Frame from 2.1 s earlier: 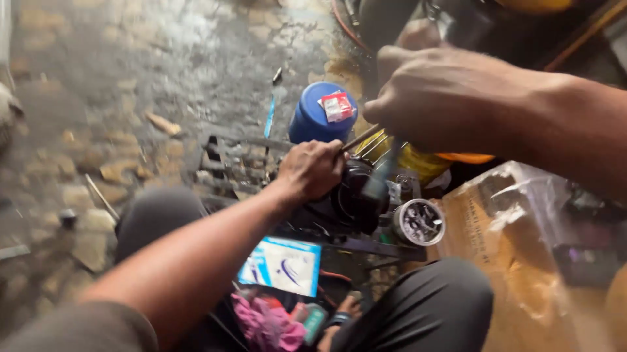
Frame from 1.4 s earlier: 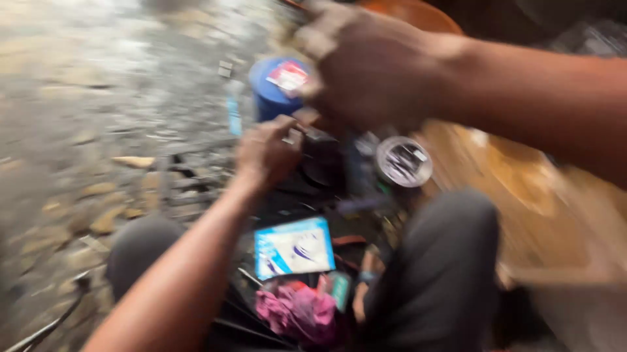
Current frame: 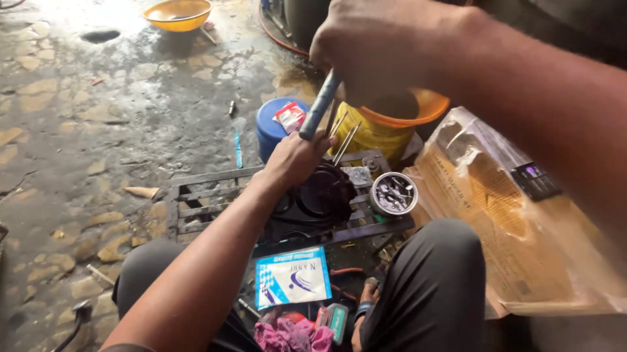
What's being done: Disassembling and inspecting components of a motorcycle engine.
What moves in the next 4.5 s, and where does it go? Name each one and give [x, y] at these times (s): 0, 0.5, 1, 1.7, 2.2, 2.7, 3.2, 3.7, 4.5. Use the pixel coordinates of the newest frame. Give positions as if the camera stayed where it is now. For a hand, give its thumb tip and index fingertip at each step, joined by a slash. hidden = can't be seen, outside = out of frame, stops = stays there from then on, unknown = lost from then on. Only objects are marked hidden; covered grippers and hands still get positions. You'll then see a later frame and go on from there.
T-handle socket wrench with blue grip: [329, 90] [336, 106] [354, 105] [348, 124] [335, 130] [354, 112] [409, 158] [421, 160] [412, 167]
left hand: [328, 143]/[320, 147] [317, 142]/[308, 146] [321, 145]/[311, 151] [323, 146]/[315, 153] [316, 155]/[315, 145] [360, 156]/[341, 161] [359, 170]/[354, 162] [359, 172]/[349, 167] [359, 176]/[348, 173]
right hand: [363, 89]/[351, 83] [345, 99]/[342, 89] [376, 111]/[357, 105] [336, 124]/[359, 118] [324, 100]/[353, 104] [387, 116]/[391, 105] [402, 154]/[409, 141] [415, 147]/[417, 143] [388, 157]/[410, 160]

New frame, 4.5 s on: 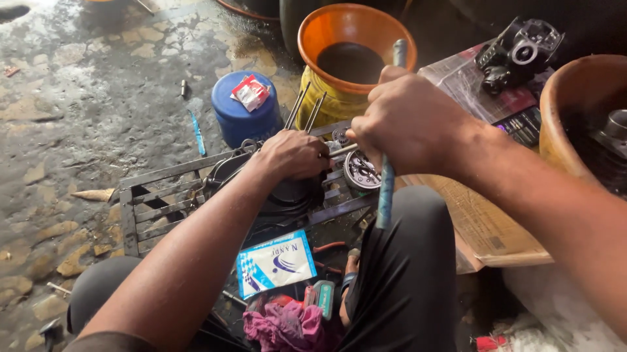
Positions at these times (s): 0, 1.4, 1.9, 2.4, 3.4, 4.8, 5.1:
T-handle socket wrench with blue grip: [384, 152] [434, 111] hidden hidden hidden hidden hidden
black and silver engine crankcase with long studs: [279, 194] [279, 194] [279, 194] [279, 194] [273, 190] [281, 202] [277, 206]
pink rag: [286, 326] [286, 326] [298, 315] [367, 283] [330, 216] [337, 267] [337, 267]
left hand: [332, 166]/[321, 162] [306, 175]/[299, 157] [307, 309]/[300, 301] [344, 277]/[356, 274] [196, 177]/[210, 181] [207, 183]/[224, 179] [210, 187]/[231, 185]
right hand: [355, 147]/[379, 147] [417, 106]/[439, 101] unknown

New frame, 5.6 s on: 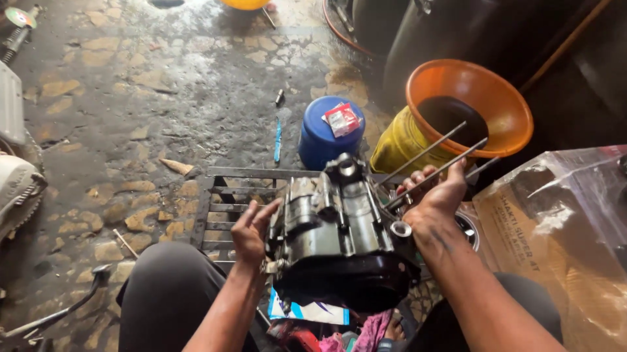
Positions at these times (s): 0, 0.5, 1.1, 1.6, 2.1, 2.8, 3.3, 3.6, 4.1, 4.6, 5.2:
black and silver engine crankcase with long studs: [339, 233] [327, 217] [322, 223] [320, 244] stops
starter motor with cable: hidden hidden hidden outside outside outside [373, 214] [345, 178] [329, 182] [331, 184] [336, 181]
left hand: [251, 203]/[283, 199] [244, 197]/[272, 187] [229, 195]/[255, 191] unknown
right hand: [466, 161]/[430, 175] [439, 143]/[406, 160] [407, 155]/[392, 161] outside outside outside [365, 222]/[383, 191] [333, 185]/[350, 166] [317, 206]/[340, 169] [322, 208]/[346, 178] [328, 203]/[350, 171]

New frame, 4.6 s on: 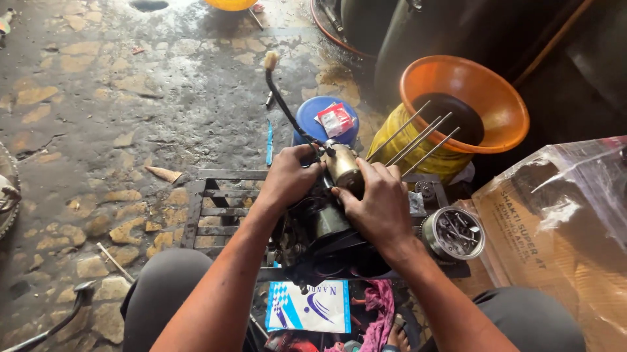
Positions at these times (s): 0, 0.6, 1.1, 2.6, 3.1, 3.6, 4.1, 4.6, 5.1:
starter motor with cable: [342, 166] [347, 163] [350, 162] [328, 152] [329, 156] [329, 161] stops
left hand: [322, 164]/[314, 145] [325, 164]/[319, 145] [326, 162]/[321, 143] [317, 162]/[320, 143] [315, 163]/[321, 152] [316, 160]/[320, 147] [314, 155]/[307, 152] stops
right hand: [334, 191]/[357, 160] [340, 186]/[361, 152] [348, 177]/[366, 154] [314, 146]/[318, 130] [317, 146]/[318, 147] [319, 147]/[316, 142] [464, 222]/[464, 216] [418, 220]/[420, 221] [416, 217]/[423, 223]

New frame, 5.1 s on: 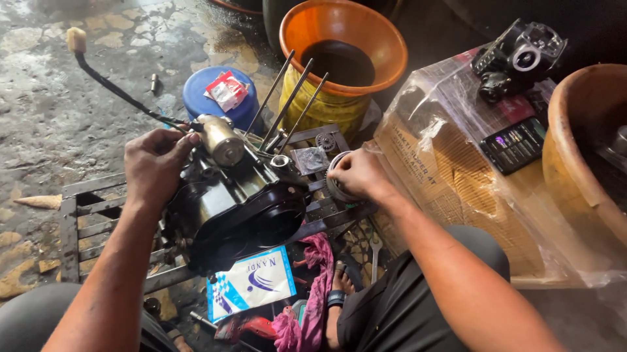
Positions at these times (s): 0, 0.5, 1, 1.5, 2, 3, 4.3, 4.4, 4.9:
starter motor with cable: [221, 141] [220, 140] [223, 141] [223, 141] [229, 142] [218, 137] [210, 134] stops
small steel bolt: hidden hidden [353, 164] [354, 162] [335, 155] hidden hidden hidden hidden
left hand: [195, 137]/[188, 139] [194, 137]/[188, 137] [195, 137]/[189, 137] [196, 137]/[190, 137] [189, 132]/[193, 129] [197, 127]/[199, 128] stops
right hand: [330, 173]/[338, 177] [378, 159]/[380, 158] [359, 156]/[359, 161] [366, 159]/[350, 159] [351, 153]/[336, 151] [212, 143]/[200, 142] [208, 147]/[202, 148] stops

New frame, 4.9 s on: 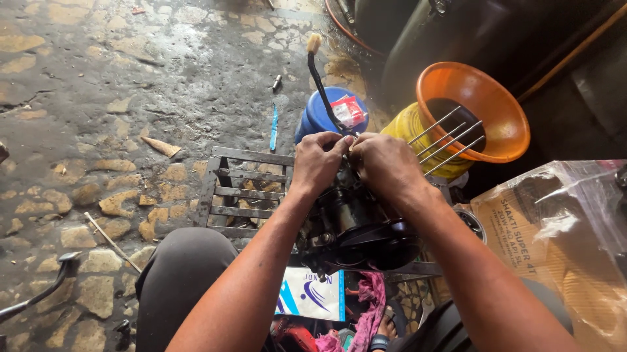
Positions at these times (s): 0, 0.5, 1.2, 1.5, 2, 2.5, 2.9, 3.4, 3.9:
starter motor with cable: [357, 147] [372, 160] [359, 153] [357, 152] [365, 162] stops
left hand: [350, 137]/[344, 139] [344, 135]/[340, 134] [337, 153]/[335, 142] [336, 152]/[334, 142] [348, 160]/[334, 140] stops
right hand: [354, 159]/[346, 160] [373, 139]/[373, 136] [350, 160]/[373, 146] [349, 155]/[362, 148] [393, 153]/[383, 153] [390, 147]/[388, 149] [387, 149]/[379, 147] [377, 157]/[376, 154] [379, 153]/[378, 154]

